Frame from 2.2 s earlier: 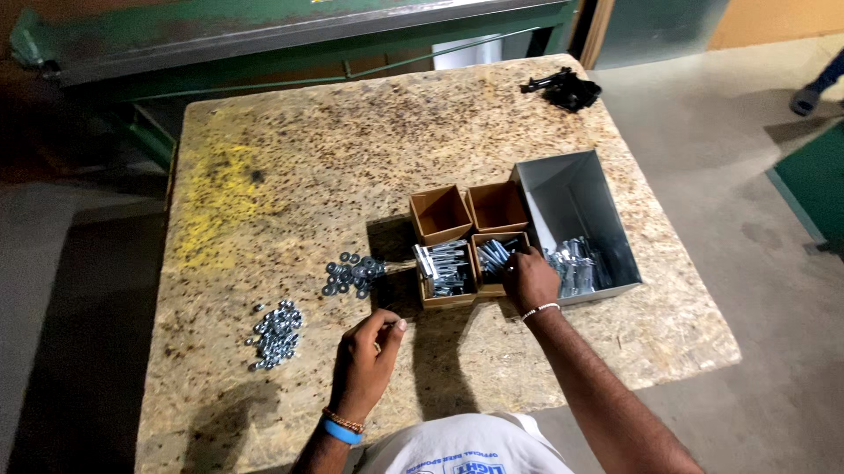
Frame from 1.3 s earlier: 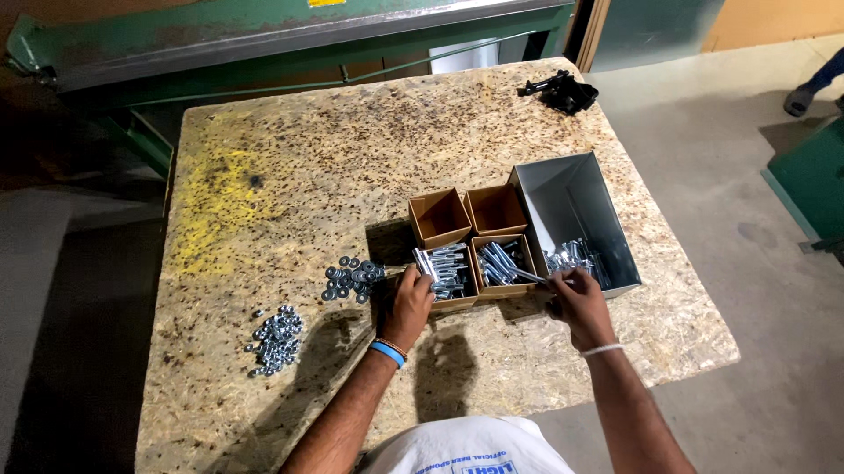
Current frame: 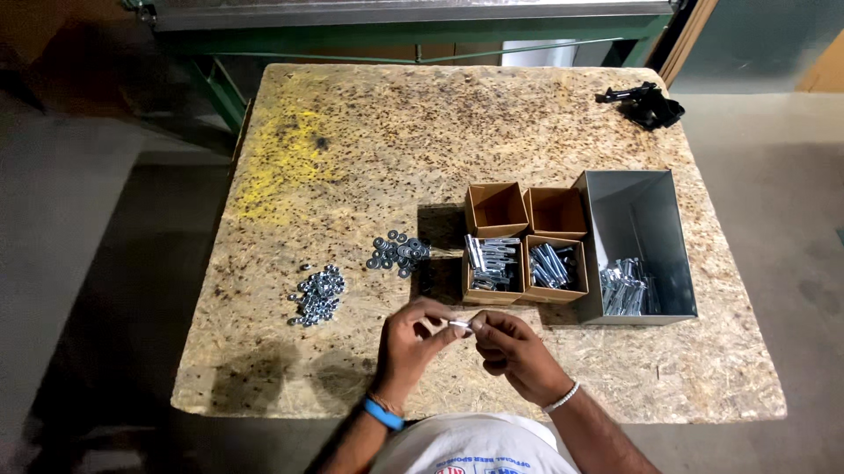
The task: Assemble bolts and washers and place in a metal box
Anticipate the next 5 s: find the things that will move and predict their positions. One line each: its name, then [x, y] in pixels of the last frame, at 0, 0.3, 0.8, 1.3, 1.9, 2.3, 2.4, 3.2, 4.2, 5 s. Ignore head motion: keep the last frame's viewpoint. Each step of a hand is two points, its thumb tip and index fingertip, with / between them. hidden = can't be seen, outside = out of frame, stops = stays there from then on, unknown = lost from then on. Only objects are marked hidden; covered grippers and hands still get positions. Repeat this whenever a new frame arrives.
silver threaded bolt: [466, 327] [479, 322] [487, 325] [459, 310] [437, 318] [444, 311] [446, 310] [453, 293] stops
silver metal sleeve: [458, 324] [476, 319] [484, 323] [456, 307] [436, 317] [444, 311] [446, 310] [453, 293] stops
flat steel washer: hidden hidden hidden [439, 297] [419, 309] [435, 305] [437, 305] [443, 289] [439, 301] [442, 296]
small hex nut: hidden hidden hidden hidden hidden hidden hidden [408, 289] [432, 299] [436, 294]
left hand: [458, 322]/[451, 314] [395, 280]/[395, 275] [390, 268]/[388, 261] [438, 298]/[442, 291] [412, 320]/[416, 305] [336, 303]/[333, 303] [334, 302]/[331, 304] [409, 294]/[407, 279] [432, 301]/[437, 288] [431, 302]/[439, 301]
right hand: [476, 327]/[480, 341] [490, 321]/[486, 328] [494, 324]/[497, 336] [467, 309]/[469, 316] [436, 316]/[435, 320] [447, 309]/[442, 312] [450, 309]/[443, 312] [461, 297]/[458, 296] [451, 303]/[454, 301] [455, 306]/[455, 303]

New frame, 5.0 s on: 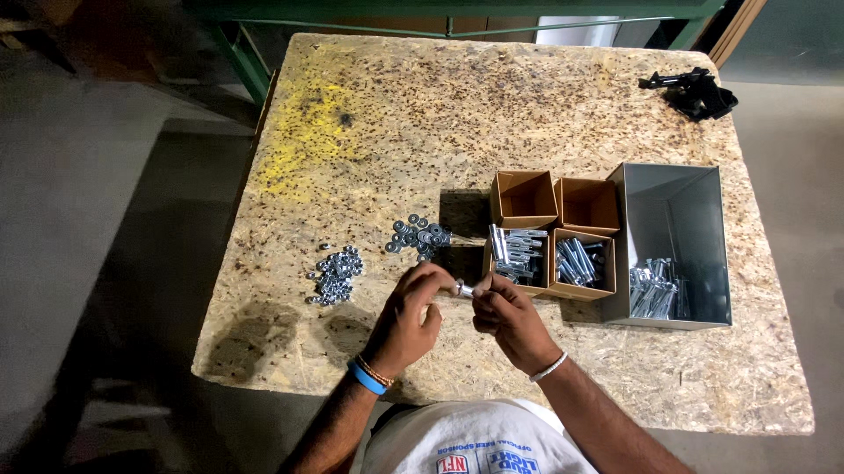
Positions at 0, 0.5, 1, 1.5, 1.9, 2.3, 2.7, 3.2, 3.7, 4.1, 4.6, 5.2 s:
silver threaded bolt: [472, 292] [479, 312] [597, 272] hidden hidden hidden hidden hidden hidden hidden hidden hidden
silver metal sleeve: [470, 291] [478, 312] [596, 270] hidden hidden hidden hidden hidden hidden hidden hidden hidden
flat steel washer: [460, 288] [466, 308] [588, 264] hidden hidden hidden hidden hidden hidden hidden hidden hidden
small hex nut: [455, 287] [462, 307] hidden hidden hidden hidden hidden hidden hidden hidden hidden hidden
silver threaded bolt: hidden hidden hidden hidden hidden hidden hidden [583, 277] [533, 294] [502, 306] [497, 295] [492, 294]
silver metal sleeve: hidden hidden hidden hidden hidden hidden hidden [513, 257] [491, 293] [480, 302] [494, 293] [488, 292]
left hand: [450, 295]/[458, 294] [463, 307]/[458, 315] [472, 301]/[476, 284] [467, 309]/[471, 284] [467, 306]/[470, 292] [488, 292]/[487, 281] [518, 278]/[517, 271] [527, 266]/[525, 258] [504, 298]/[504, 285] [479, 319]/[479, 295] [428, 243]/[419, 238] [410, 250]/[416, 246]
right hand: [473, 299]/[474, 296] [489, 309]/[492, 316] [598, 281]/[595, 268] [648, 291]/[664, 290] [571, 274]/[583, 275] [580, 277]/[587, 273] [584, 275]/[582, 272] [602, 280]/[590, 273] [531, 289]/[529, 289] [496, 311]/[487, 307] [512, 299]/[509, 300] [495, 297]/[505, 303]

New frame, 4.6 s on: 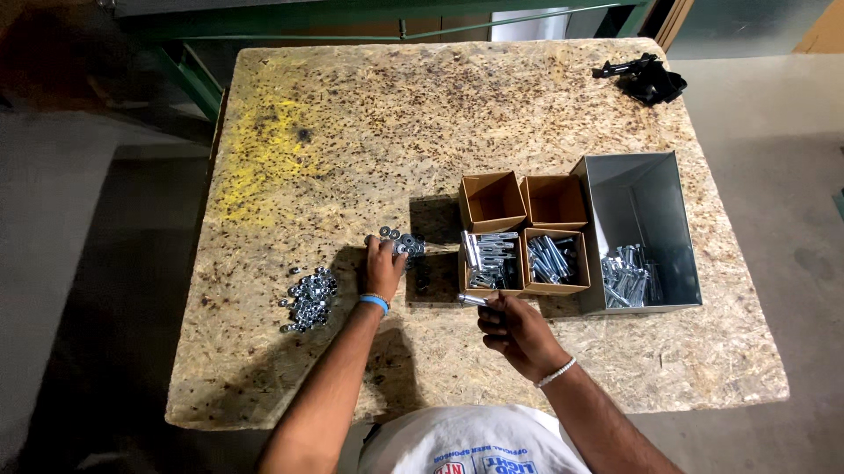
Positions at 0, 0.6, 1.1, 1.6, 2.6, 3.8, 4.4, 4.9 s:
silver threaded bolt: [477, 302] [472, 302] [463, 309] [460, 309] [446, 313] [451, 307] [451, 307] [458, 306]
silver metal sleeve: [475, 300] [468, 301] [459, 308] [456, 308] [442, 310] [451, 307] stops
flat steel washer: hidden [395, 262] hidden hidden [412, 284] [444, 299] stops
left hand: [404, 253]/[394, 248] [387, 262]/[392, 257] [394, 271]/[392, 260] [384, 274]/[387, 272] [405, 290]/[411, 286] [327, 310]/[328, 307] [388, 301]/[384, 289] [443, 313]/[440, 298]
right hand: [493, 304]/[490, 305] [475, 304]/[486, 309] [466, 310]/[474, 312] [462, 310]/[474, 314] [451, 311]/[461, 321] [454, 304]/[458, 312] [457, 306]/[461, 308] [466, 307]/[471, 305]

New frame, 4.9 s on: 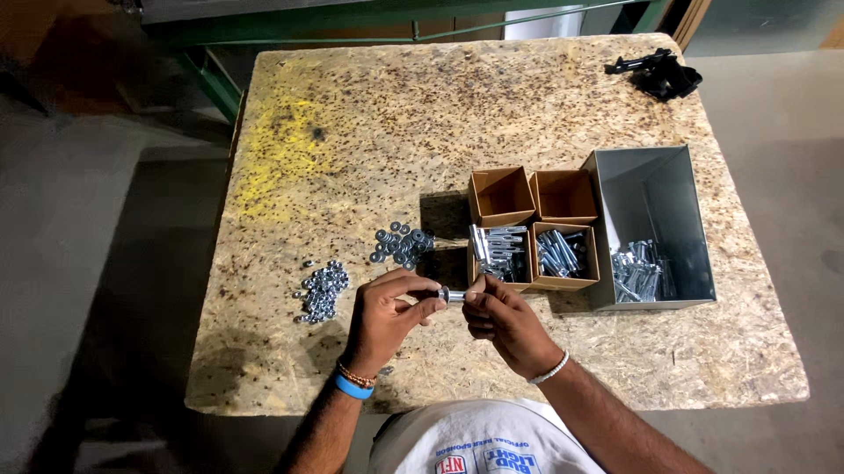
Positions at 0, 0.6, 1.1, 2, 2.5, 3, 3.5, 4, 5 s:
silver threaded bolt: [460, 296] [460, 291] [463, 290] [518, 316] [656, 276] hidden hidden hidden hidden
silver metal sleeve: [458, 296] [458, 290] [460, 290] [516, 315] [655, 276] hidden hidden hidden hidden
flat steel washer: [446, 295] [445, 289] [449, 288] [504, 310] [638, 274] hidden hidden hidden hidden
small hex nut: [439, 295] [440, 289] [442, 288] [502, 307] [632, 274] hidden hidden hidden hidden
left hand: [444, 301]/[441, 287] [436, 298]/[457, 286] [423, 296]/[442, 294] [502, 310]/[505, 309] [501, 312]/[507, 278] [486, 306]/[488, 274] [484, 305]/[484, 286] [483, 273]/[479, 263] [478, 228]/[474, 224]
right hand: [468, 297]/[473, 296] [468, 292]/[473, 293] [470, 291]/[476, 293] [528, 314]/[537, 324] [646, 276]/[654, 276] [631, 274]/[651, 276] [557, 261]/[568, 253] [557, 255]/[562, 249] [559, 258]/[554, 257]

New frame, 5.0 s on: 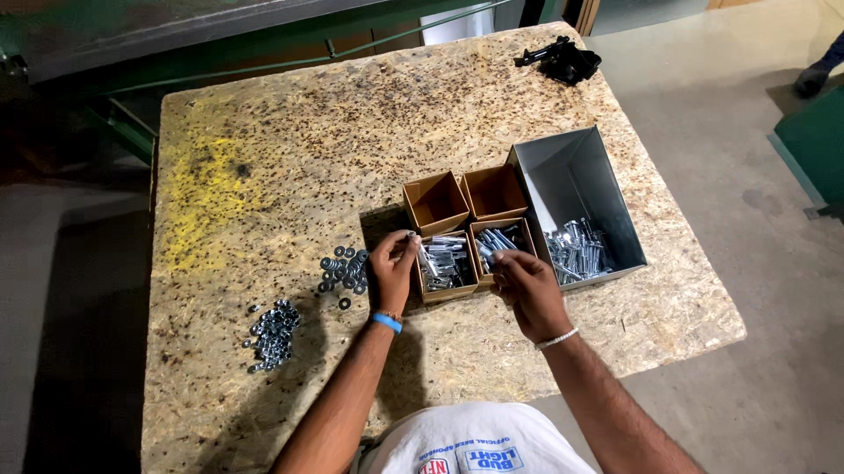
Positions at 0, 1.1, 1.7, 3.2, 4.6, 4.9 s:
silver threaded bolt: [494, 255] [418, 325] [426, 312] [396, 311] [403, 319] [408, 321]
silver metal sleeve: [411, 238] [408, 326] [423, 310] [396, 311] [402, 320] [406, 321]
flat steel washer: [344, 303] [344, 303] [346, 302] [389, 304] [397, 318] [400, 320]
left hand: [419, 240]/[415, 236] [404, 331]/[394, 293] [348, 305]/[342, 301] [295, 355]/[291, 358] [394, 325]/[382, 314] [390, 324]/[383, 315]
right hand: [498, 256]/[494, 256] [418, 321]/[419, 325] [421, 306]/[425, 308] [395, 303]/[399, 312] [404, 317]/[406, 317] [406, 318]/[408, 317]

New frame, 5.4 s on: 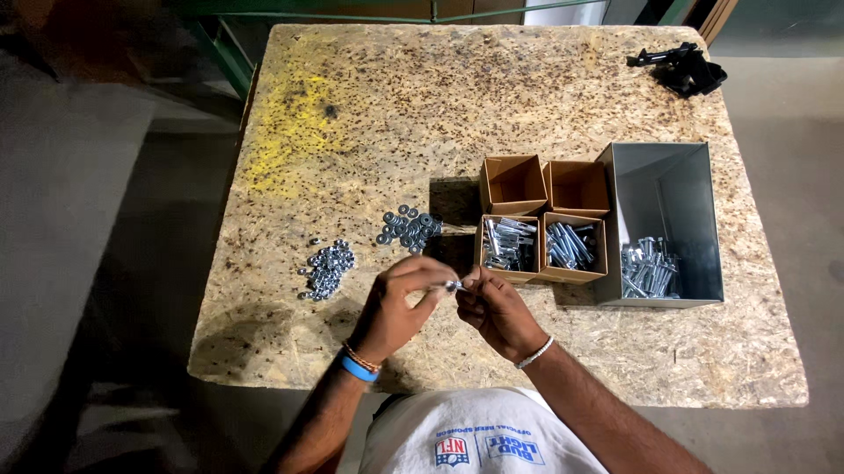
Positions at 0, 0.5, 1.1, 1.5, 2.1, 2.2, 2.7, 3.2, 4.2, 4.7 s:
silver threaded bolt: [463, 288] [463, 282] [466, 284] [468, 285] [504, 319] [545, 295] hidden hidden hidden hidden
silver metal sleeve: [462, 288] [462, 282] [464, 284] [466, 285] [503, 317] [544, 295] hidden hidden hidden hidden
flat steel washer: [455, 286] [456, 280] [458, 281] [460, 281] [494, 305] [534, 286] hidden hidden hidden hidden
small hex nut: [450, 286] [450, 279] [453, 280] [454, 279] [489, 301] [531, 282] hidden hidden hidden hidden
silver threaded bolt: hidden hidden hidden hidden hidden hidden hidden hidden [565, 277] [542, 260]
left hand: [445, 284]/[452, 270] [445, 277]/[450, 272] [425, 281]/[455, 281] [439, 276]/[451, 277] [488, 303]/[486, 300] [489, 299]/[490, 287] [466, 301]/[467, 284] [482, 298]/[482, 289] [502, 229]/[498, 226] [487, 250]/[485, 243]
right hand: [464, 284]/[466, 284] [464, 281]/[466, 280] [464, 282]/[469, 281] [469, 283]/[474, 281] [503, 320]/[494, 324] [541, 306]/[527, 294] [643, 279]/[653, 268] [581, 259]/[590, 254] [577, 280]/[580, 284] [556, 263]/[547, 258]

